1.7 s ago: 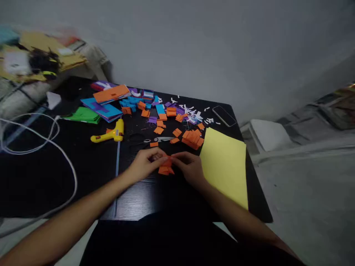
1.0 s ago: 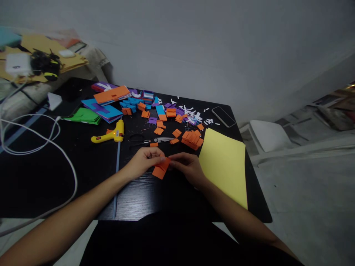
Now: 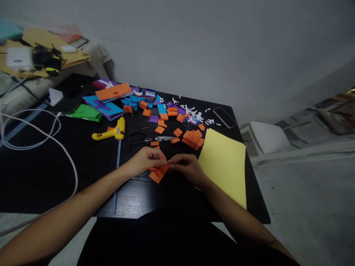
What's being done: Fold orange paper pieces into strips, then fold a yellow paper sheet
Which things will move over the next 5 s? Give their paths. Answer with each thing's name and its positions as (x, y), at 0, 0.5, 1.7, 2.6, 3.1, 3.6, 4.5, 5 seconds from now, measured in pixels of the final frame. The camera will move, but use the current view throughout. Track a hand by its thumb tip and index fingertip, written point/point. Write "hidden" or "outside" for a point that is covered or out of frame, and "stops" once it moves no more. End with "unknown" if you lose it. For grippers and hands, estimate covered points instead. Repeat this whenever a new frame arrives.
orange paper strip: (160, 171) (160, 171) (161, 170) (164, 170) (166, 169) (167, 171) (166, 166) (170, 167)

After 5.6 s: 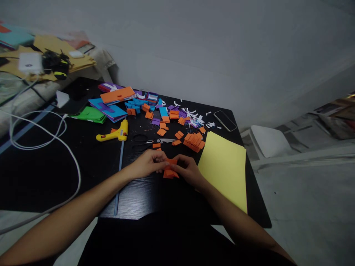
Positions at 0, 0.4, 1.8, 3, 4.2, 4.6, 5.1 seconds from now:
orange paper strip: (171, 168) (172, 166) (170, 171) (166, 161) (169, 165) (170, 168) (171, 161)
left hand: (171, 164)/(165, 168) (169, 161)/(170, 154) (168, 161)/(169, 155) (168, 154)/(160, 163) (170, 160)/(167, 158) (168, 161)/(167, 160) (169, 160)/(168, 151)
right hand: (169, 166)/(170, 165) (171, 163)/(173, 154) (169, 163)/(173, 157) (173, 163)/(172, 152) (171, 163)/(173, 156) (171, 162)/(173, 159) (172, 161)/(175, 154)

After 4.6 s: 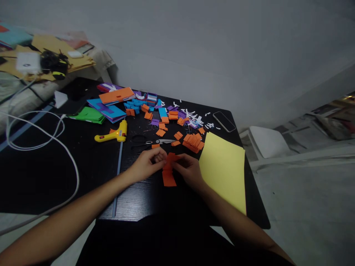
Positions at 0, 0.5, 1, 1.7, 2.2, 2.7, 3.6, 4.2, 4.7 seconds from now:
orange paper strip: (169, 169) (170, 161) (169, 164) (168, 169) (165, 177) (166, 174) (168, 167) stops
left hand: (167, 162)/(166, 160) (168, 161)/(167, 152) (169, 160)/(168, 160) (167, 159)/(169, 159) (167, 164)/(170, 165) (165, 158)/(166, 161) (164, 159)/(166, 160) (170, 162)/(167, 165) (169, 160)/(168, 162)
right hand: (171, 163)/(172, 160) (171, 162)/(174, 155) (171, 162)/(173, 158) (171, 161)/(172, 161) (172, 165)/(173, 167) (174, 160)/(175, 159) (177, 155)/(178, 157) (173, 160)/(176, 158) (170, 162)/(173, 155)

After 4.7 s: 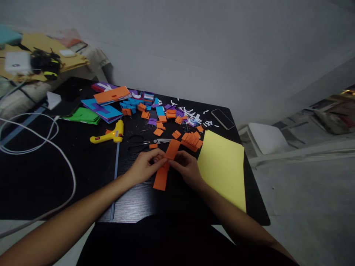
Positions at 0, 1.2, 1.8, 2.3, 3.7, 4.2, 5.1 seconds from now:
orange paper strip: (166, 165) (168, 170) (168, 167) (166, 171) (163, 172) (164, 166) (162, 167)
right hand: (169, 162)/(171, 155) (169, 161)/(169, 159) (171, 160)/(172, 158) (171, 160)/(171, 158) (171, 160)/(170, 160) stops

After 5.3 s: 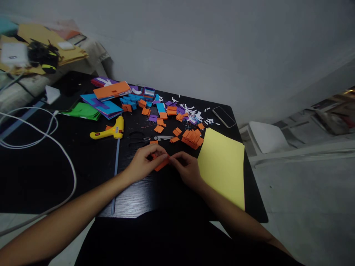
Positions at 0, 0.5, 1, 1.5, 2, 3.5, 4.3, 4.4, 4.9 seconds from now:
orange paper strip: (163, 164) (161, 165) (164, 169) (163, 171) (163, 173) (169, 165) (169, 167) (169, 166) (170, 171)
right hand: (169, 158)/(169, 161) (172, 157)/(171, 158) (172, 159)/(169, 156) (172, 161)/(169, 155) (171, 159)/(170, 156) (173, 157)/(173, 158) (173, 157)/(175, 158) (174, 157)/(174, 156) (175, 155)/(171, 154)

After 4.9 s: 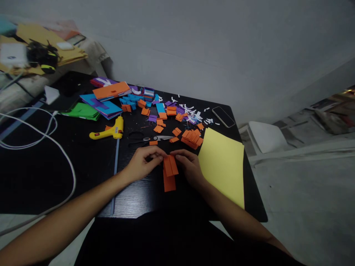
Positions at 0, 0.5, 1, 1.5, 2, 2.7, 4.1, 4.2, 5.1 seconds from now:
orange paper strip: (170, 171) (166, 170) (166, 160) (169, 156) (165, 161) (164, 163) (162, 167) (162, 167) (161, 170)
right hand: (175, 155)/(171, 154) (170, 156)/(170, 158) (175, 152)/(171, 154) (173, 154)/(173, 155) (174, 155)/(171, 157) (170, 159)/(169, 158) (170, 159)/(169, 156) (170, 159)/(169, 157) (168, 163)/(169, 159)

